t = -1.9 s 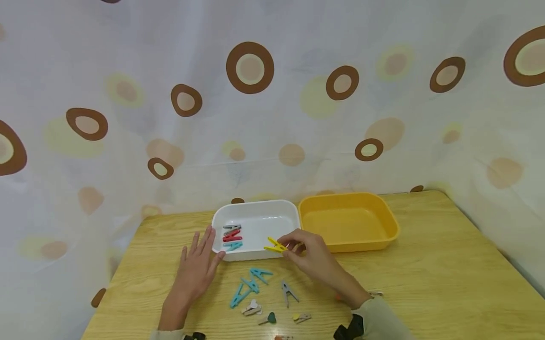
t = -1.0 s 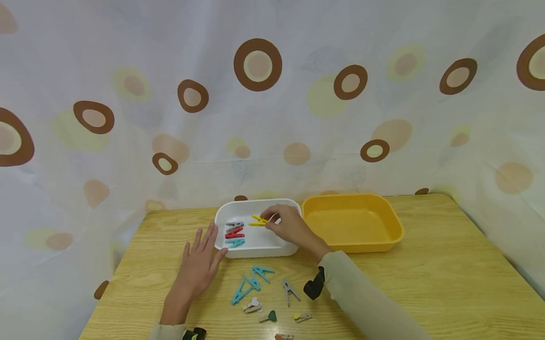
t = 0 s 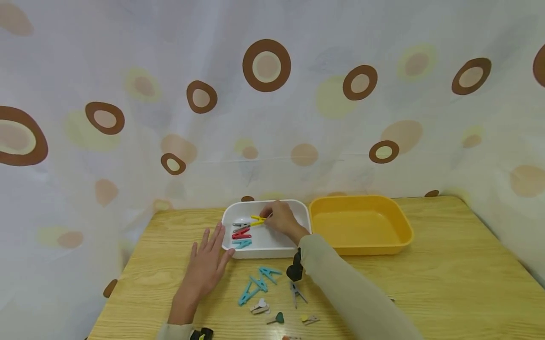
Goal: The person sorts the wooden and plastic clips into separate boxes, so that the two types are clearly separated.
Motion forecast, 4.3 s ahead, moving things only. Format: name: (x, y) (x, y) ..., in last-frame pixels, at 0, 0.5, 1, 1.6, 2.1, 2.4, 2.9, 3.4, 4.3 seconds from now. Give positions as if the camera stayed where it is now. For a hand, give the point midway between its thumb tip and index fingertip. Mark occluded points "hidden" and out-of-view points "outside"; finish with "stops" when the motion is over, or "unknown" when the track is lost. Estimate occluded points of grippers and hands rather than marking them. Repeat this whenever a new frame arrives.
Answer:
right hand: (270, 217) (268, 217) (272, 219) (281, 229) (293, 245) (297, 258) (299, 275) (296, 286) (297, 286)

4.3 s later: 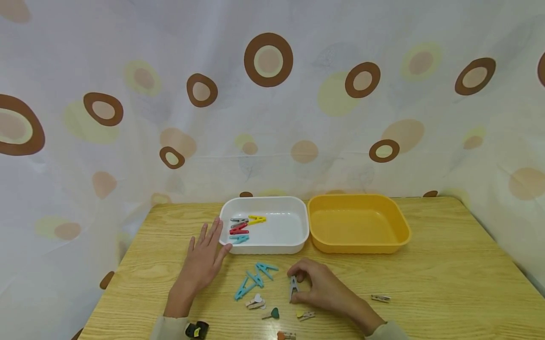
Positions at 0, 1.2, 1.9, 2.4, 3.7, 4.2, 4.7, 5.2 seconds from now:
gray plastic clip: (294, 286) (294, 278) (292, 263) (284, 250) (264, 228) (261, 227) stops
right hand: (293, 282) (300, 268) (299, 257) (293, 248) (276, 223) (271, 223) (269, 223) (269, 217)

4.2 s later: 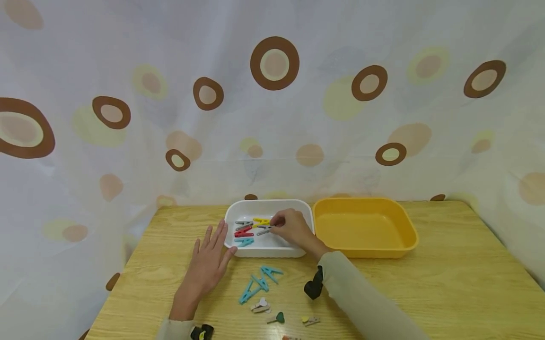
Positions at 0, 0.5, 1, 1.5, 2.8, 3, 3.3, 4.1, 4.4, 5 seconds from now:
right hand: (276, 225) (274, 226) (274, 220) (279, 225) (287, 260) (285, 265) (284, 269) (281, 273) (282, 273) (282, 269)

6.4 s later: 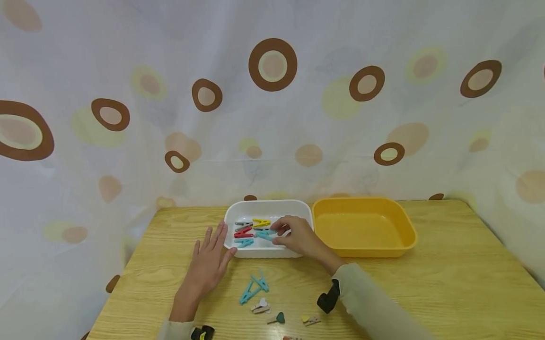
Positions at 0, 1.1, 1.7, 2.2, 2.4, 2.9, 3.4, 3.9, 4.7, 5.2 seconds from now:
right hand: (278, 233) (275, 232) (278, 233) (281, 242) (280, 249) (276, 264) (273, 276) (270, 282) (274, 278) (275, 275)

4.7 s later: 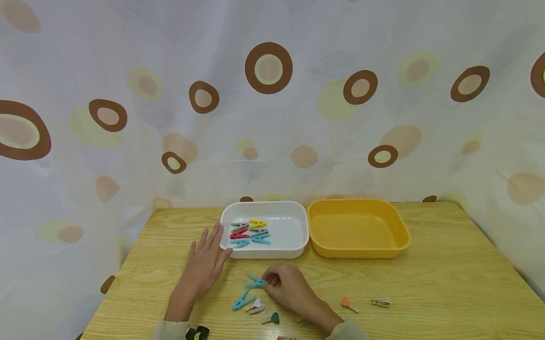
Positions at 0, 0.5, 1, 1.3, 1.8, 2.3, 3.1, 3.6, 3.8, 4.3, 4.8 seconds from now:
light blue plastic clip: (257, 282) (257, 278) (263, 265) (265, 257) (273, 229) (273, 219) stops
right hand: (269, 278) (270, 275) (276, 264) (279, 257) (284, 229) (284, 219) (284, 217) (282, 213) (282, 214) (284, 222) (284, 232)

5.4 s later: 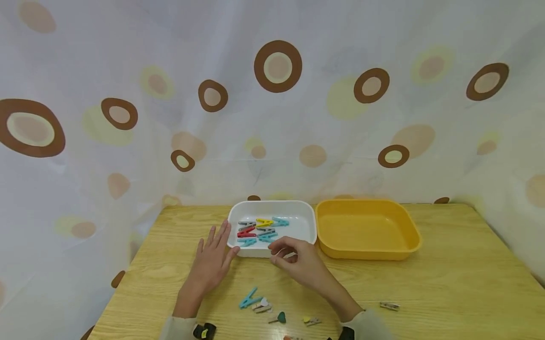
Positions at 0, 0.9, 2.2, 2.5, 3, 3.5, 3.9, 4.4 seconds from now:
light blue plastic clip: (249, 300) (248, 299) (246, 296) (247, 290) (254, 271) (272, 254) (283, 238) (286, 223)
right hand: (275, 251) (256, 288) (253, 293) (254, 286) (262, 267) (280, 252) (291, 237) (294, 222)

